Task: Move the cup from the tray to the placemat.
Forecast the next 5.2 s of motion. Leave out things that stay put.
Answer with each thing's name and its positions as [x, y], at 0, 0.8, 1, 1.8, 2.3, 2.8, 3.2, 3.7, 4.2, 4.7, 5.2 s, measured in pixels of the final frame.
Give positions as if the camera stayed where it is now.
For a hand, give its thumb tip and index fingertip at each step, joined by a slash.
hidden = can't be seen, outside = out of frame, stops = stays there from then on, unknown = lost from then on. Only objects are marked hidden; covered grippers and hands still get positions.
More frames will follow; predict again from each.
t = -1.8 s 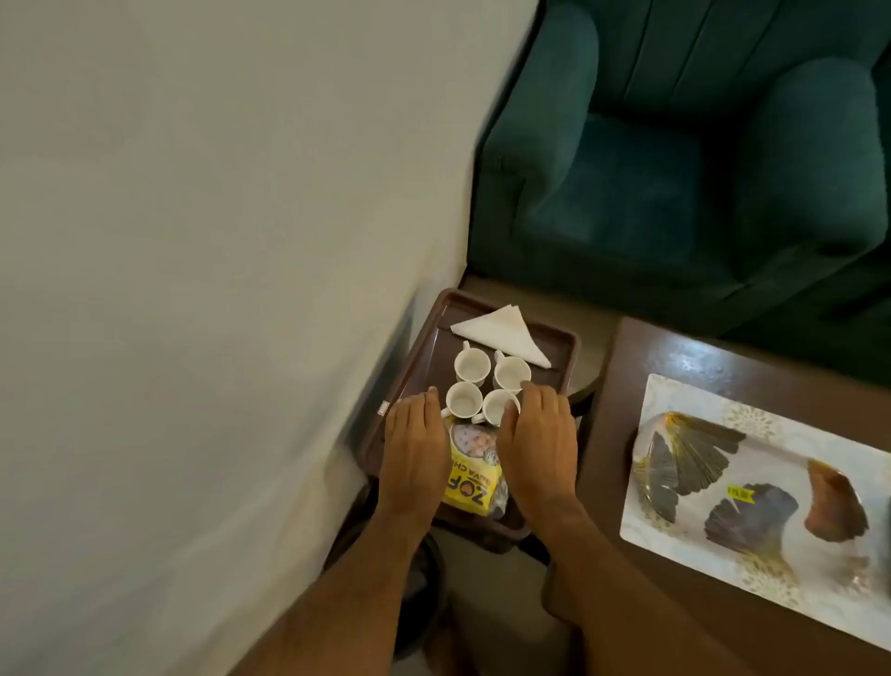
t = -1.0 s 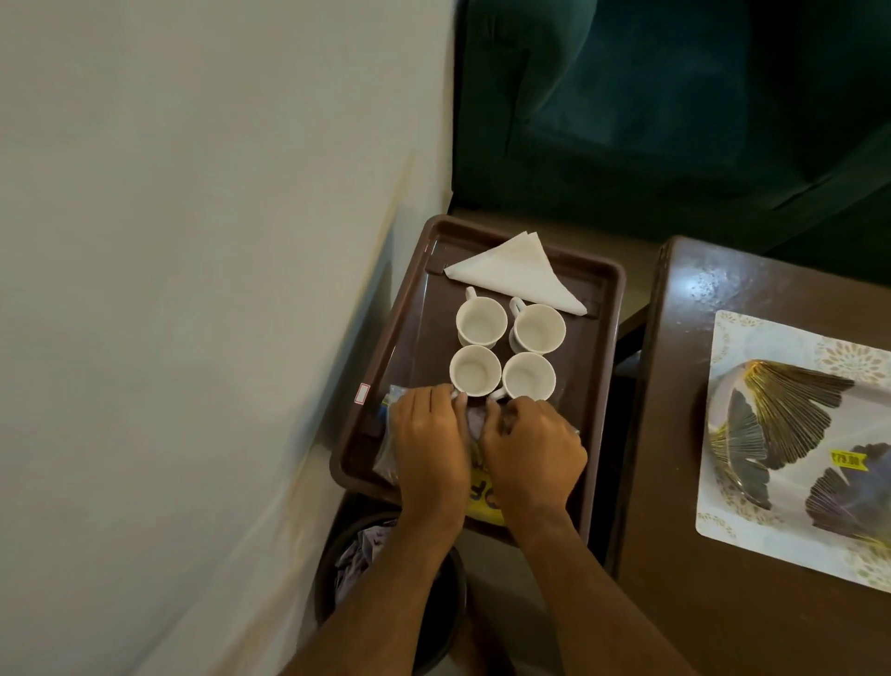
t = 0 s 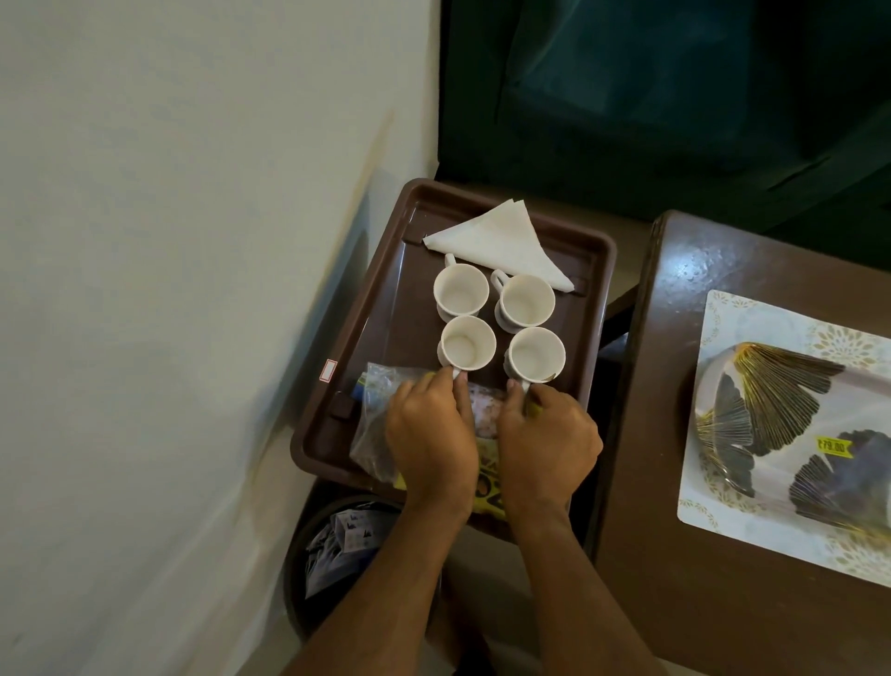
white floral cup: [466, 343] [479, 346] [519, 348] [817, 433] [839, 462] [831, 463] [830, 463] [835, 469] stops
white floral cup: [536, 355] [561, 354] [608, 357] outside outside outside stops
white floral cup: [526, 301] [526, 301] [526, 301] [526, 301] [526, 301] [526, 301] [526, 301] [526, 301] [526, 301] [526, 301] [505, 307]
left hand: [455, 372]/[455, 382] [472, 382]/[479, 393] [514, 387]/[521, 400] [839, 481]/[821, 470] [853, 505]/[841, 493] [848, 507]/[838, 511] [852, 505]/[835, 503] [873, 509]/[835, 496] [756, 435]/[710, 396] [498, 311]/[479, 288] [466, 268]/[460, 243]
right hand: [520, 382]/[520, 408] [559, 387]/[554, 390] [606, 395]/[601, 400] outside/[884, 499] outside outside outside outside [810, 425]/[839, 398] [565, 303]/[566, 274] [515, 278]/[493, 266]

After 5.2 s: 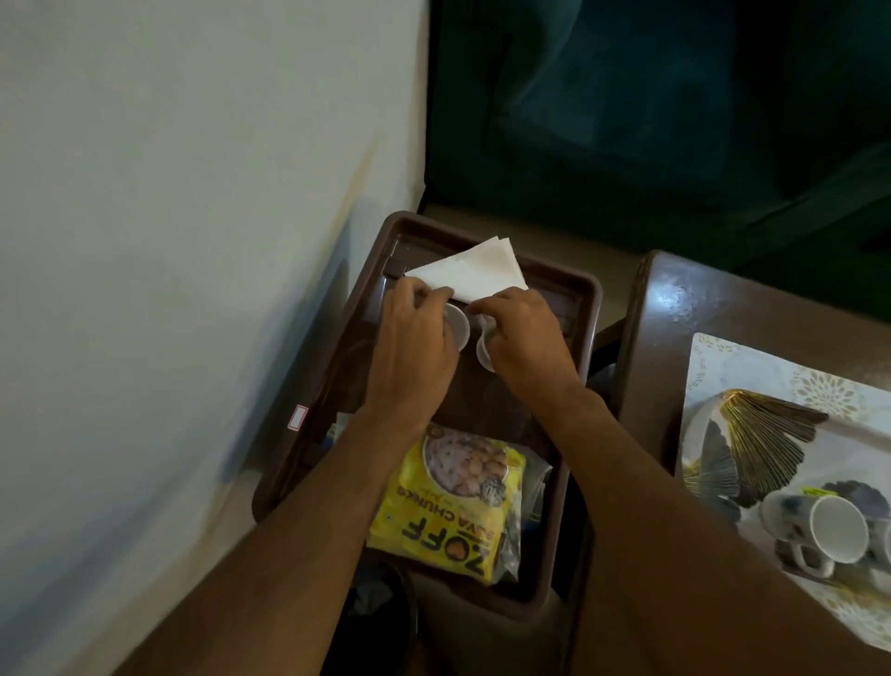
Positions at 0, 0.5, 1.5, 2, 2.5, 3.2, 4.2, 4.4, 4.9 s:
white floral cup: [455, 328] [437, 335] [431, 344] [445, 347] [530, 352] [816, 416] [806, 436] [817, 441] [827, 436]
white floral cup: [486, 348] [495, 344] [511, 347] [516, 349] [609, 356] outside [864, 456] [868, 458] [882, 453]
left hand: [446, 311]/[440, 283] [407, 328]/[407, 315] [439, 371]/[438, 388] [444, 376]/[450, 400] [529, 389]/[534, 422] [825, 450]/[810, 459] [808, 462]/[787, 464] [834, 456]/[788, 445] [857, 459]/[812, 402]
right hand: [496, 321]/[474, 307] [532, 338]/[524, 319] [502, 369]/[504, 390] [515, 374]/[507, 396] [611, 389]/[600, 408] outside outside/[889, 504] outside [875, 461]/outside

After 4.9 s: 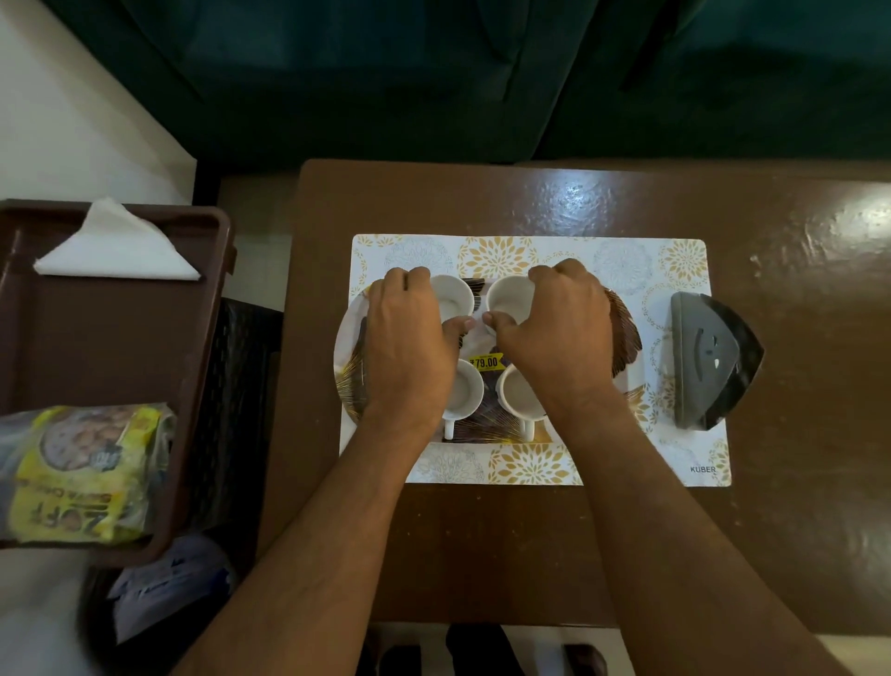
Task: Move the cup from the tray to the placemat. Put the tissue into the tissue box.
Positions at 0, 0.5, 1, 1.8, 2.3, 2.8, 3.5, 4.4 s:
white floral cup: [454, 298] [463, 305] stops
white floral cup: [510, 298] [523, 306] stops
left hand: [471, 312]/[425, 269] [463, 329]/[444, 262] [473, 337]/[442, 277] [483, 337]/[450, 282] [464, 318]/[425, 257] [229, 270]/[190, 217] [85, 254]/[63, 218] [55, 241]/[62, 243]
right hand: [489, 309]/[532, 287] [517, 324]/[545, 259] [520, 343]/[547, 267] [509, 339]/[549, 277] [490, 321]/[538, 257] [279, 256]/[302, 197] [151, 248]/[176, 218] [125, 248]/[149, 231]

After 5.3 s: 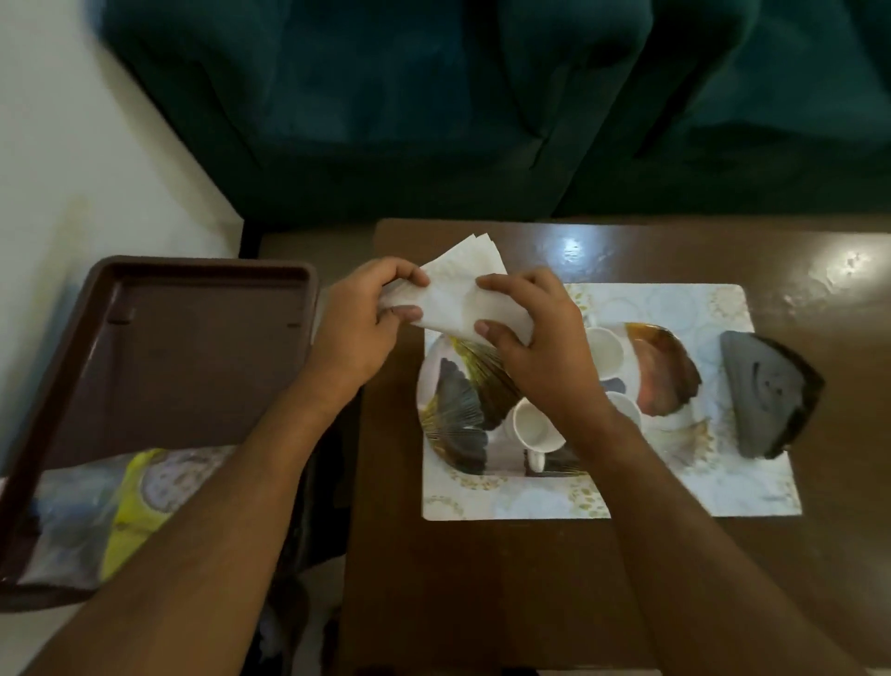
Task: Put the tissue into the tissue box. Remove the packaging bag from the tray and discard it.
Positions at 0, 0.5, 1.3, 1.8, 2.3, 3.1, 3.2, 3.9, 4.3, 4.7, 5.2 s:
folded white tissue: [459, 289] [704, 303] [848, 357] [815, 368] [831, 365] [809, 392] [809, 392] hidden hidden hidden hidden
clear zip bag with blue seal: [109, 513] [109, 513] [109, 513] [109, 513] [109, 513] [109, 513] [109, 513] [109, 513] [156, 526] [166, 518] [158, 455]
yellow soya chunks packet: [150, 495] [150, 495] [150, 495] [150, 495] [150, 495] [150, 495] [150, 495] [150, 495] [175, 526] [196, 514] [142, 449]
left hand: [412, 309]/[422, 282] [610, 298]/[656, 283] [765, 325]/[796, 318] [742, 330]/[774, 332] [765, 326]/[778, 323] [457, 359]/[451, 313] [382, 376]/[373, 327] [120, 538]/[111, 490] [194, 591]/[154, 492] [202, 581]/[179, 486] [142, 476]/[136, 433]
right hand: [482, 323]/[483, 282] [702, 358]/[714, 314] [822, 416]/[833, 384] [817, 418]/[812, 404] [825, 400]/[824, 387] [558, 360]/[584, 323] [488, 370]/[510, 332] [174, 505]/[192, 453] [178, 543]/[190, 477] [198, 469]/[214, 433] [210, 421]/[241, 392]

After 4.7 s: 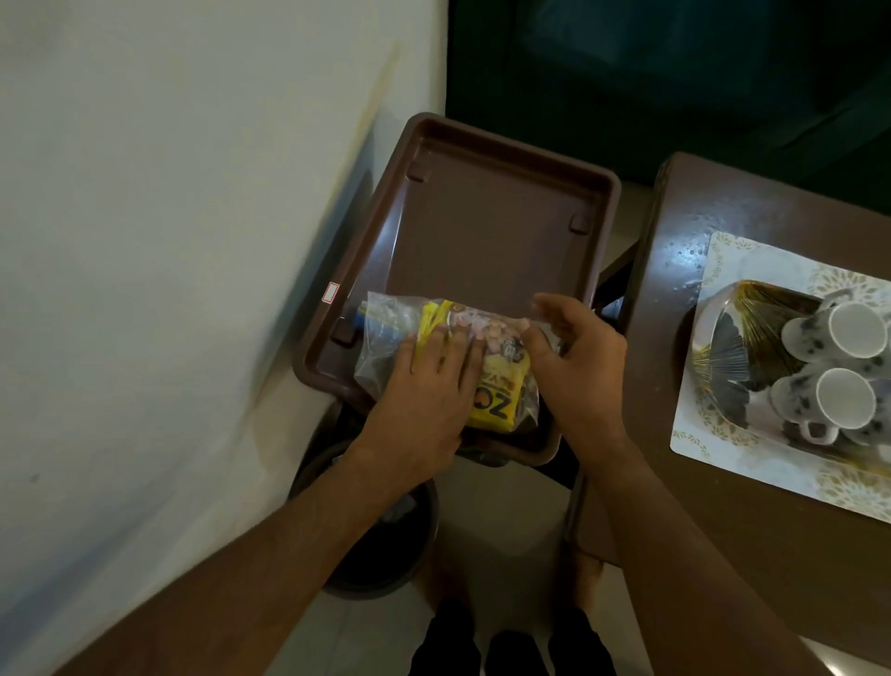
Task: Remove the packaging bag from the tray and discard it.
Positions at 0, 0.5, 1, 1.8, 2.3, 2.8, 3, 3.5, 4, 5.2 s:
clear zip bag with blue seal: [452, 360] [512, 295] [462, 297] [479, 302] [492, 306] [489, 300] [487, 300] [490, 293] stops
yellow soya chunks packet: [476, 365] [491, 286] [446, 285] [429, 285] [435, 286] [440, 284] [440, 284] [440, 284] [441, 284] [462, 298]
left hand: [457, 426]/[470, 335] [488, 310]/[469, 272] [422, 279]/[439, 276] [479, 324]/[470, 262] [472, 342]/[469, 262] [597, 250]/[577, 265] [569, 267]/[568, 263] [578, 255]/[583, 250] [409, 269]/[396, 256] [404, 275]/[405, 272]
right hand: [526, 322]/[540, 295] [582, 278]/[590, 263] [497, 300]/[540, 262] [559, 281]/[574, 259] [590, 283]/[607, 275] [597, 271]/[585, 264] [600, 305]/[576, 277] [551, 279]/[532, 281] [518, 283]/[514, 270] [472, 288]/[466, 276]

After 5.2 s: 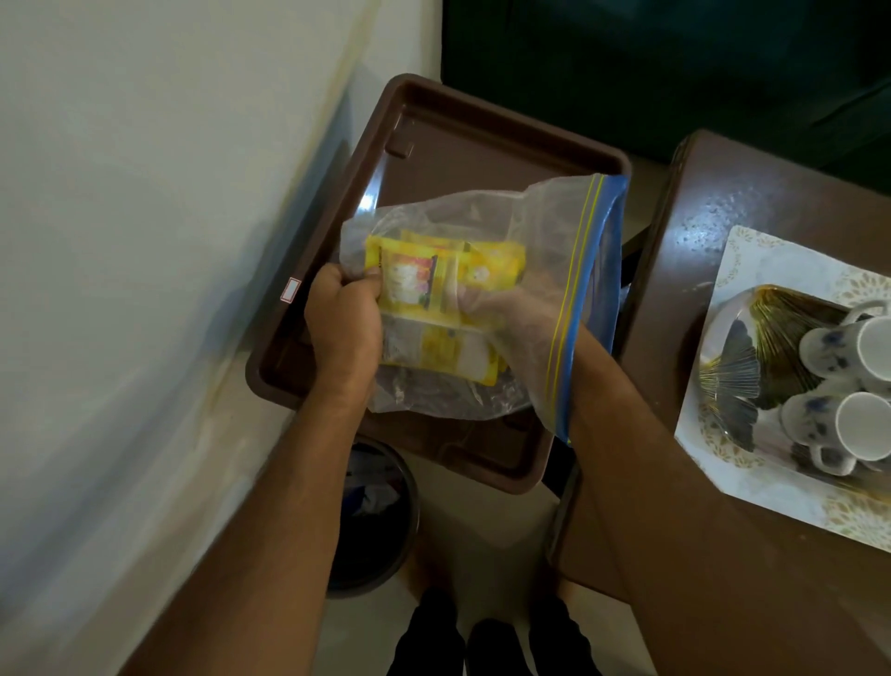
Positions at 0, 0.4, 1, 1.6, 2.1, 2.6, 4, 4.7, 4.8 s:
clear zip bag with blue seal: [480, 307] [484, 311] [471, 316] [411, 315] [361, 321] [367, 323] [476, 294] [471, 317] [472, 333]
yellow soya chunks packet: [443, 307] [463, 305] [492, 303] [508, 297] [503, 259] [480, 259] [508, 275] stops
left hand: [378, 275]/[381, 271] [404, 252]/[386, 261] [421, 256]/[398, 247] [404, 258]/[384, 260] [335, 280]/[304, 282] [343, 296]/[317, 297] [281, 301]/[337, 280] [354, 305]/[357, 260] [349, 300]/[350, 272]

